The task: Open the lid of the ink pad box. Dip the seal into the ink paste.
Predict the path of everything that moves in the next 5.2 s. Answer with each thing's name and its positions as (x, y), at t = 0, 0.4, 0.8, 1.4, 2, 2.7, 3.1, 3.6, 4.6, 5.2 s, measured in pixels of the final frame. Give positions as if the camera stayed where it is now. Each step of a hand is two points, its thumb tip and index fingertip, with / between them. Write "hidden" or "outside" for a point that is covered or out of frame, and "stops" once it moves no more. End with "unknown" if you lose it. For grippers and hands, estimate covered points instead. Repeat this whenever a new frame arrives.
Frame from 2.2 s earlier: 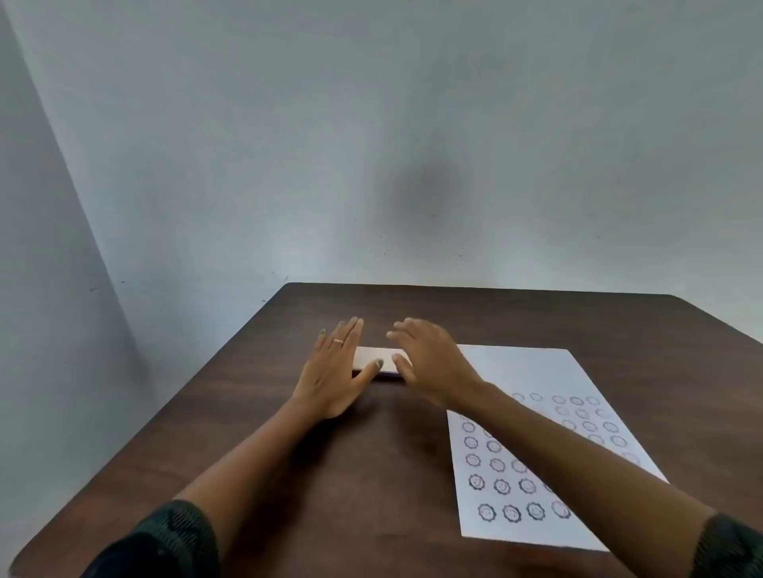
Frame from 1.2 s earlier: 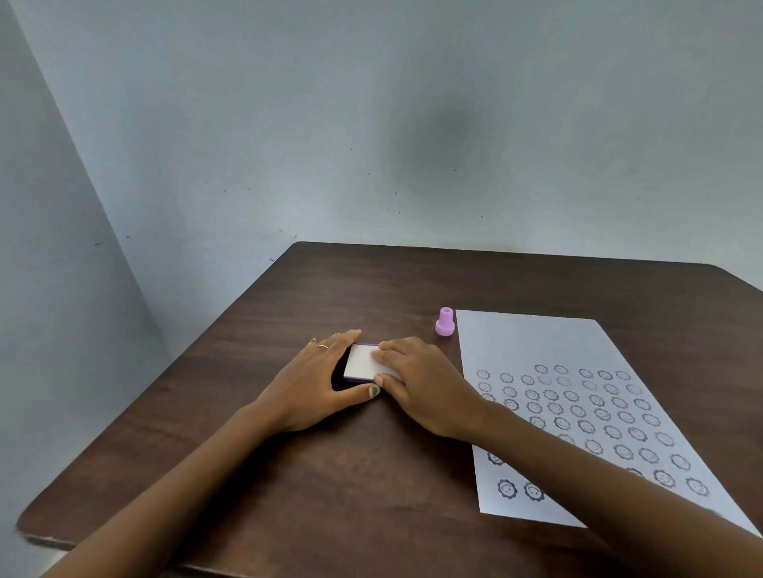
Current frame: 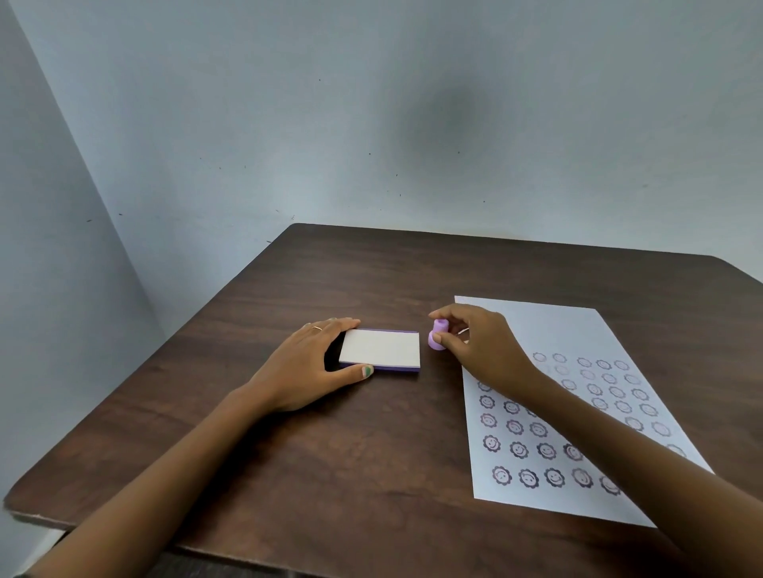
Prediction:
white paper sheet with smiley stamps: (560, 393) (560, 393) (560, 393) (560, 393) (560, 393) (560, 393) (560, 393) (560, 393) (560, 430) (550, 411)
left hand: (370, 366)/(362, 316) (370, 366)/(359, 314) (371, 366)/(357, 314) (372, 361)/(361, 318) (371, 362)/(350, 306) (369, 362)/(361, 314) stops
right hand: (434, 327)/(431, 317) (426, 333)/(428, 306) (384, 362)/(381, 330) (390, 312)/(389, 323) (399, 284)/(391, 284) (415, 300)/(404, 298) (419, 302)/(409, 306) (424, 289)/(418, 291) (464, 362)/(465, 327) (427, 336)/(426, 323)

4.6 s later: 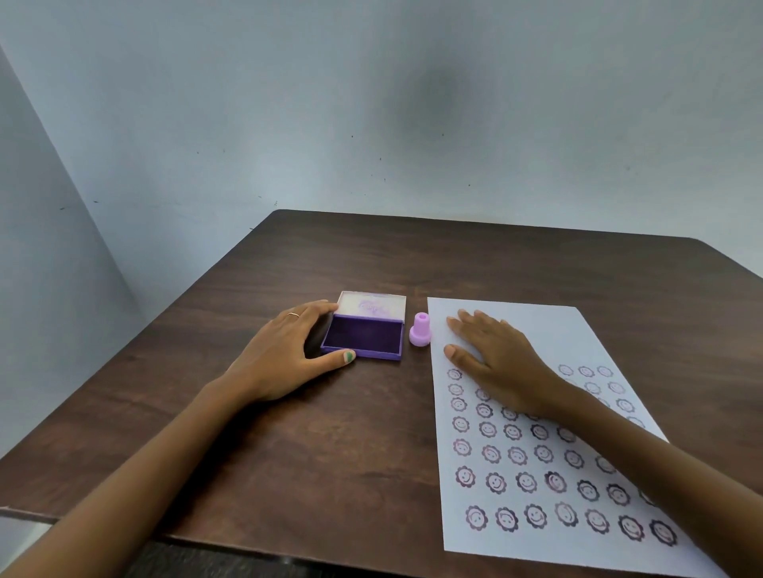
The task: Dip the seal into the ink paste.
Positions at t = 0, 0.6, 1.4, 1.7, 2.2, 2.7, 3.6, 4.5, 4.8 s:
small pink seal stamp: (421, 327) (418, 322) (456, 285) (454, 281) (464, 277) (458, 289) (390, 301) (334, 329) (334, 331)
pink seal cap with yellow smiley: (420, 340) (414, 336) (440, 285) (438, 280) (434, 297) (426, 323) (415, 325) stops
white paper sheet with smiley stamps: (539, 410) (528, 387) stops
left hand: (354, 352)/(339, 300) (348, 347)/(339, 300) (454, 295)/(442, 269) (453, 292)/(438, 268) (447, 300)/(438, 283) (437, 314)/(431, 294) (335, 357)/(340, 284) stops
right hand: (446, 345)/(447, 311) (408, 320)/(408, 308) (461, 288)/(447, 273) (462, 284)/(450, 266) (473, 276)/(467, 258) (462, 286)/(464, 266) (390, 304)/(390, 282) (334, 326)/(327, 309) (333, 327)/(326, 310)

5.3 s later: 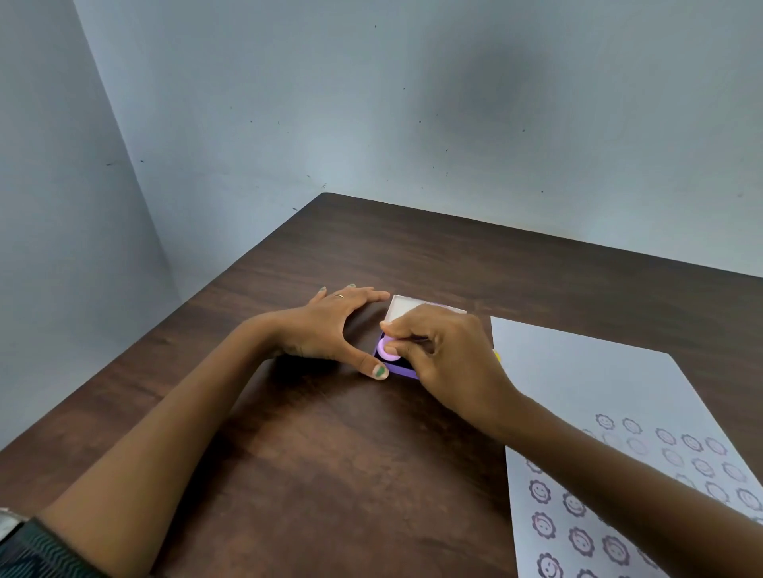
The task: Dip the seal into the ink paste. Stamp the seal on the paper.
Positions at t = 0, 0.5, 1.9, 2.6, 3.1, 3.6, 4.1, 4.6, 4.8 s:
small pink seal stamp: (389, 346) (392, 343) (392, 344) (390, 346) (392, 345) (429, 313) (516, 295) (637, 325) (643, 345)
left hand: (386, 372)/(393, 292) (387, 373)/(396, 293) (385, 373)/(397, 295) (387, 373)/(398, 296) (387, 373)/(399, 297) (388, 373)/(399, 296) (391, 371)/(396, 290) (467, 316)/(452, 262) (612, 424)/(585, 328)
right hand: (390, 341)/(384, 325) (390, 334)/(387, 315) (391, 337)/(390, 320) (389, 339)/(385, 327) (388, 339)/(386, 325) (438, 308)/(438, 294) (535, 302)/(513, 284) (666, 327)/(645, 309) (671, 346)/(649, 327)

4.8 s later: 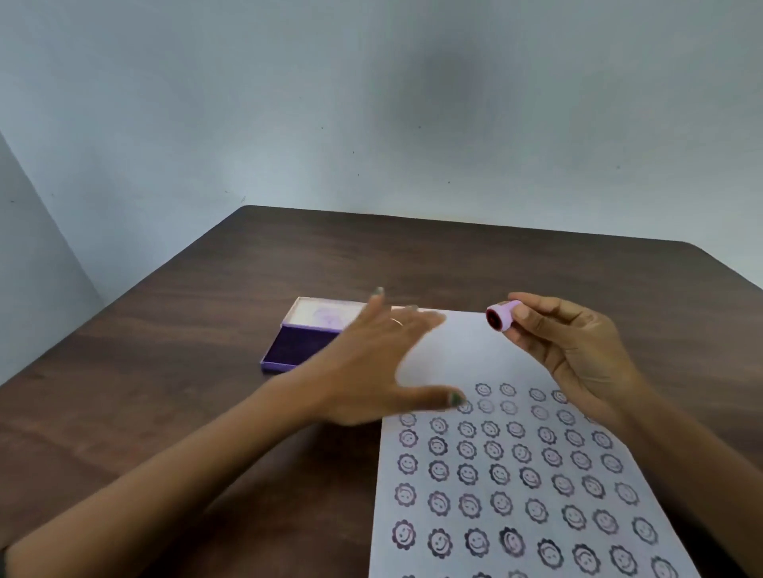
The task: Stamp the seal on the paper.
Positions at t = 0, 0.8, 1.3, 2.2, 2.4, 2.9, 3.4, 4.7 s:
small pink seal stamp: (503, 315) (469, 370) (464, 378) (463, 381) (463, 382) (462, 382) (462, 382) (492, 333)
left hand: (461, 390)/(452, 306) (474, 437)/(456, 336) (473, 438)/(454, 338) (471, 437)/(454, 337) (471, 437)/(455, 338) (469, 437)/(454, 339) (471, 438)/(455, 337) (473, 443)/(457, 337)
right hand: (521, 312)/(509, 297) (470, 366)/(462, 340) (463, 372)/(456, 350) (461, 379)/(452, 357) (460, 382)/(453, 361) (457, 379)/(454, 361) (454, 380)/(451, 359) (495, 332)/(500, 314)

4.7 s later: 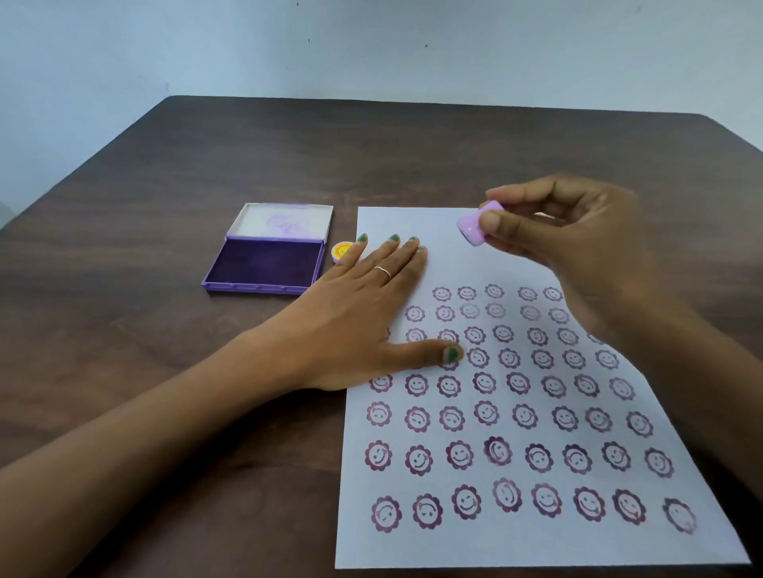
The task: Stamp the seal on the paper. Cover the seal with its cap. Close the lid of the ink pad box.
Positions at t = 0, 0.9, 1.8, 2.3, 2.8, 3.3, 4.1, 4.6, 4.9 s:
small pink seal stamp: (479, 223) (479, 226) (413, 168) (416, 167) (417, 171) (468, 142) (559, 142) (547, 168) (452, 202)
pink seal cap with yellow smiley: (342, 251) (343, 251) (381, 168) (390, 176) (394, 178) (445, 149) (532, 153) (522, 178) (434, 213)
white paper sheet with smiley stamps: (484, 324) (484, 324) (484, 324) (484, 324) (484, 324) (484, 324) (551, 338) (584, 342) (584, 334)
left hand: (456, 352)/(436, 233) (360, 251)/(352, 238) (378, 175)/(383, 158) (392, 189)/(399, 166) (392, 196)/(396, 168) (449, 265)/(433, 182) (527, 393)/(526, 265) (517, 360)/(504, 234) (333, 287)/(318, 171)
right hand: (483, 221)/(489, 197) (492, 221)/(491, 200) (436, 168)/(441, 143) (432, 172)/(444, 145) (428, 179)/(439, 149) (472, 142)/(495, 115) (556, 137)/(572, 116) (542, 164)/(563, 140) (449, 195)/(460, 175)

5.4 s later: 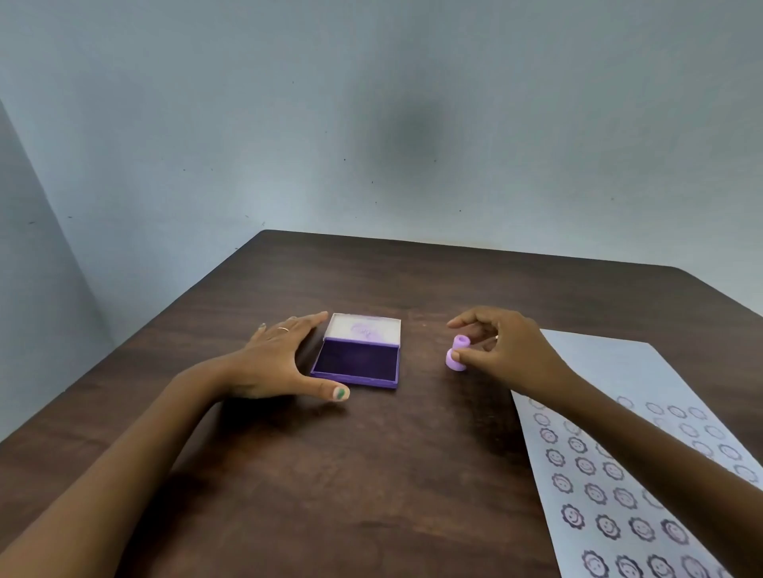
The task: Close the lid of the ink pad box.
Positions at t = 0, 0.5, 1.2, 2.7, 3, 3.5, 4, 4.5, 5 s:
left hand: (344, 392)/(330, 310) (350, 388)/(336, 316) (344, 375)/(334, 332) (339, 383)/(337, 332) (339, 381)/(336, 335) (339, 381)/(337, 334) (340, 379)/(337, 334) (342, 376)/(338, 336) (355, 377)/(351, 322)
right hand: (451, 351)/(448, 326) (402, 313)/(400, 314) (375, 313)/(372, 314) (364, 374)/(355, 362) (363, 374)/(354, 360) (356, 384)/(356, 327) (356, 382)/(357, 333) (354, 377)/(357, 335) (365, 370)/(361, 331)

